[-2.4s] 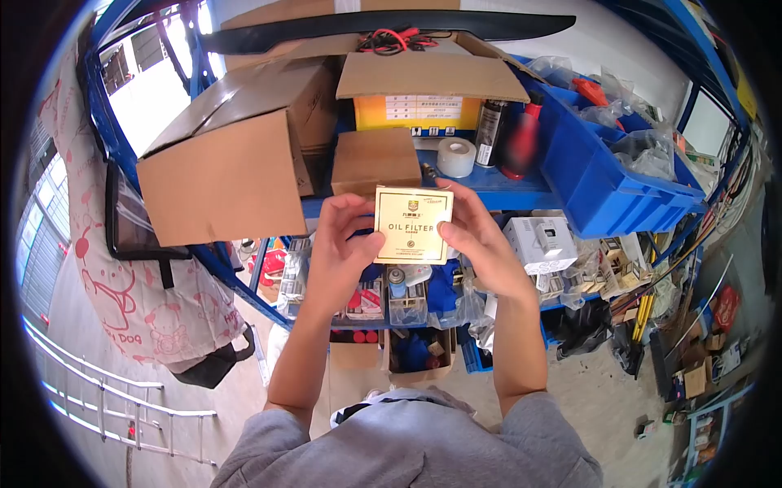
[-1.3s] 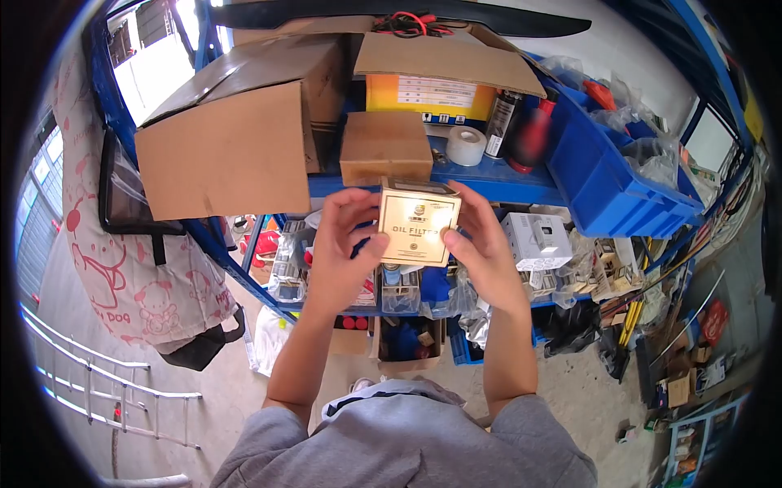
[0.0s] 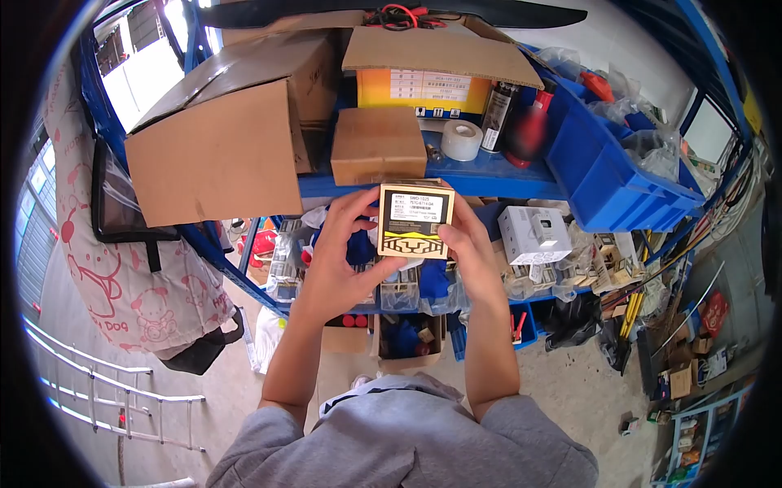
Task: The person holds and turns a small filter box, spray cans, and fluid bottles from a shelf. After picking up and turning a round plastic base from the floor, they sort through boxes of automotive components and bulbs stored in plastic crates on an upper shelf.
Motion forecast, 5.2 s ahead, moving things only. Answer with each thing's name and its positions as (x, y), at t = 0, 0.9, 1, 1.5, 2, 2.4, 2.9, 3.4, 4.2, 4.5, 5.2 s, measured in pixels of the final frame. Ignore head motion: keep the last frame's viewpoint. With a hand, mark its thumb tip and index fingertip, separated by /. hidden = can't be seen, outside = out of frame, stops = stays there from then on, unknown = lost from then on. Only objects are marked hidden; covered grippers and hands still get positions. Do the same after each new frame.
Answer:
gold and black oil filter box: (414, 220) (408, 218) (408, 221) (395, 220) (401, 233) (416, 237) (411, 235) (403, 241) (415, 249) (412, 248) (391, 261)
left hand: (401, 260)/(380, 190) (387, 259)/(360, 191) (386, 266)/(358, 197) (386, 265)/(334, 199) (405, 281)/(355, 213) (398, 290)/(368, 220) (383, 269)/(368, 214) (402, 266)/(368, 215) (383, 274)/(373, 220) (380, 275)/(370, 223) (407, 298)/(357, 259)
right hand: (434, 226)/(441, 183) (429, 225)/(435, 178) (429, 228)/(436, 181) (418, 241)/(441, 195) (421, 254)/(435, 213) (441, 256)/(449, 215) (446, 249)/(440, 214) (433, 249)/(441, 209) (439, 258)/(440, 222) (434, 262)/(438, 218) (413, 298)/(430, 254)

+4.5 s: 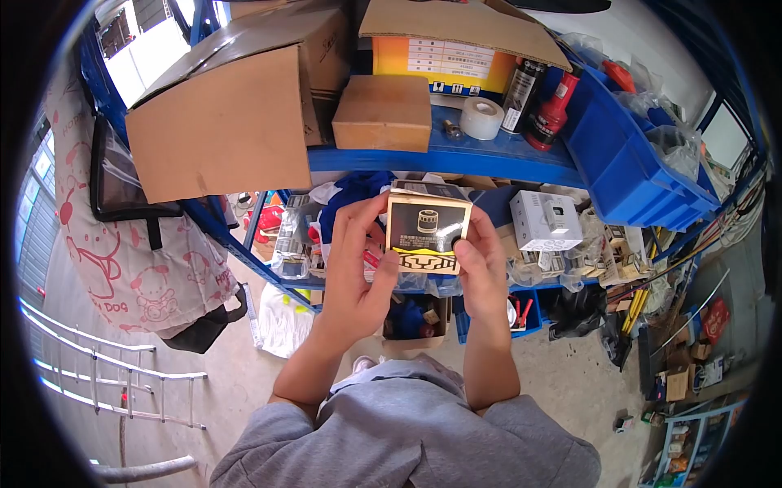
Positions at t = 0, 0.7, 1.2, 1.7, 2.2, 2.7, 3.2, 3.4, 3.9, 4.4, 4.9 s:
gold and black oil filter box: (428, 228) (407, 242) (418, 249) (422, 243) (423, 235) (417, 222) (416, 220) (419, 218) (429, 234) (417, 203) (399, 73)
left hand: (393, 256)/(384, 200) (419, 282)/(369, 238) (429, 280)/(376, 258) (433, 275)/(383, 248) (436, 272)/(383, 231) (429, 265)/(381, 213) (427, 266)/(396, 224) (432, 260)/(403, 221) (404, 240)/(404, 218) (394, 229)/(386, 211) (370, 69)/(368, 47)
right hand: (451, 244)/(456, 198) (427, 282)/(448, 236) (428, 289)/(445, 248) (433, 272)/(444, 229) (437, 238)/(444, 205) (429, 234)/(435, 196) (413, 247)/(425, 191) (415, 244)/(429, 191) (437, 242)/(446, 212) (421, 221)/(436, 184) (385, 71)/(422, 39)

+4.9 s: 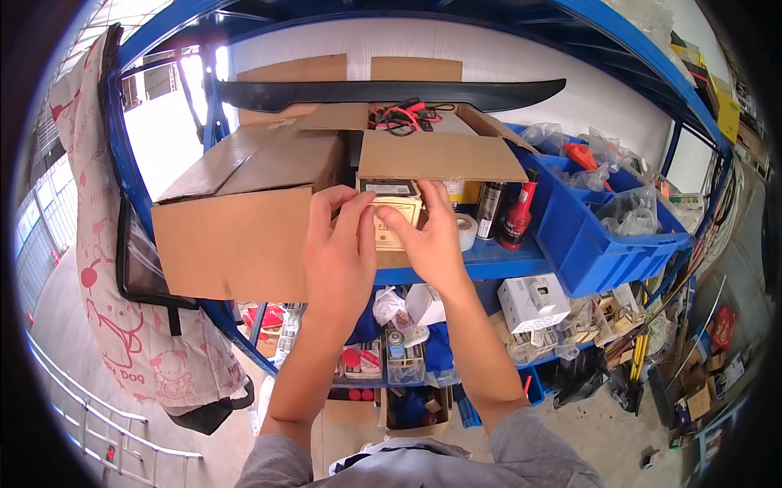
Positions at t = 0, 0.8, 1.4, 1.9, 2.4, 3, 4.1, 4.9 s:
gold and black oil filter box: (391, 215) (388, 201) (381, 197) stops
black spray can: (489, 210) (489, 210) (489, 210) (489, 210) (492, 198) (489, 196) (489, 188) (473, 204)
white tape roll: (463, 232) (463, 232) (463, 232) (463, 232) (464, 231) (457, 231) (432, 225) (432, 225)
left hand: (370, 213)/(368, 197) (383, 226)/(373, 182) (384, 136)/(385, 96) (396, 124)/(384, 112) (466, 217)/(459, 177) (465, 239)/(453, 206) (504, 211)/(465, 174) (490, 239)/(466, 212)
right hand: (380, 211)/(406, 177) (382, 206)/(408, 173) (534, 155)/(532, 123) (575, 163)/(572, 137) (499, 170)/(524, 149) (493, 179)/(508, 165) (521, 261)/(528, 238) (517, 251)/(516, 235)

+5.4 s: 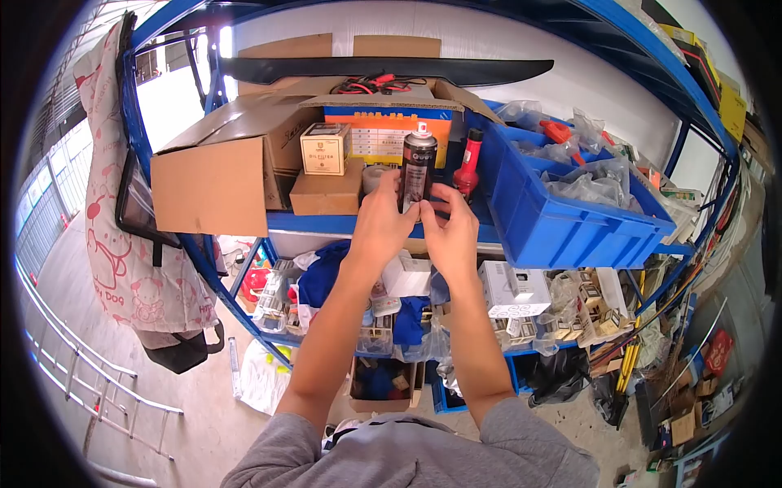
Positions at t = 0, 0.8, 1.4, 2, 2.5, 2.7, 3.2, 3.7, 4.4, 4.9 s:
black spray can: (417, 171) (384, 276) (391, 304) (409, 294) (407, 290) (417, 290) (438, 299) (437, 316) (437, 306) (421, 299)
left hand: (418, 203)/(400, 175) (380, 332)/(360, 273) (389, 386)/(365, 300) (414, 367)/(386, 291) (416, 358)/(385, 284) (422, 355)/(395, 286) (430, 368)/(420, 336) (436, 386)/(412, 333) (442, 380)/(416, 317) (405, 363)/(396, 302)
right hand: (423, 203)/(434, 187) (384, 301)/(397, 269) (389, 340)/(407, 299) (414, 323)/(426, 288) (410, 317)/(429, 283) (412, 321)/(436, 287) (449, 314)/(431, 286) (464, 311)/(407, 298) (466, 302)/(413, 291) (431, 319)/(422, 281)

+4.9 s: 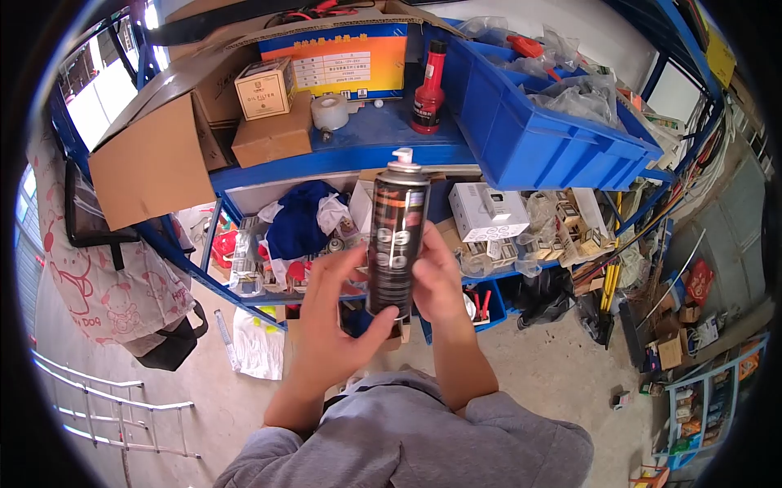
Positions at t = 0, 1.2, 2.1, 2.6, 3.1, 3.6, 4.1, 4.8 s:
black spray can: (397, 240) (364, 71) (366, 79) stops
red bottle with black cap: (429, 91) (429, 91) (431, 89) (398, 138) (374, 213) (371, 227) (356, 238) (369, 226)
left hand: (392, 317)/(368, 249) (352, 104)/(343, 76) (408, 117)/(406, 96) (395, 202)/(377, 147) (382, 281)/(348, 227) (387, 294)/(350, 240) (376, 307)/(335, 254) (378, 300)/(355, 284)
right hand: (413, 262)/(395, 217) (353, 94)/(383, 73) (431, 117)/(455, 95) (409, 166)/(405, 138) (392, 246)/(384, 206) (392, 262)/(387, 222) (374, 279)/(370, 233) (384, 272)/(377, 215)

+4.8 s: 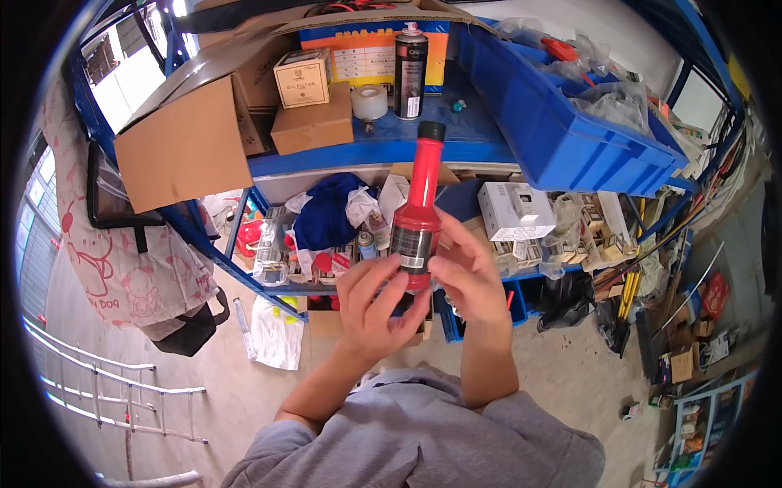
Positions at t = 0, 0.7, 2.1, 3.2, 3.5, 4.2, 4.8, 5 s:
red bottle with black cap: (418, 216) (421, 227) (430, 210) (433, 227) (434, 203) (446, 80) (376, 74) (376, 74)
left hand: (418, 292)/(402, 273) (428, 296)/(396, 247) (429, 300)/(391, 233) (447, 298)/(409, 248) (438, 263)/(415, 225) (366, 282)/(343, 247) (130, 128)/(131, 121) (127, 130)/(127, 113)
right hand: (428, 263)/(422, 207) (452, 253)/(418, 218) (455, 257)/(443, 208) (467, 239)/(427, 220) (426, 235)/(434, 201) (435, 93)/(446, 81) (184, 97)/(192, 84) (181, 94)/(188, 78)

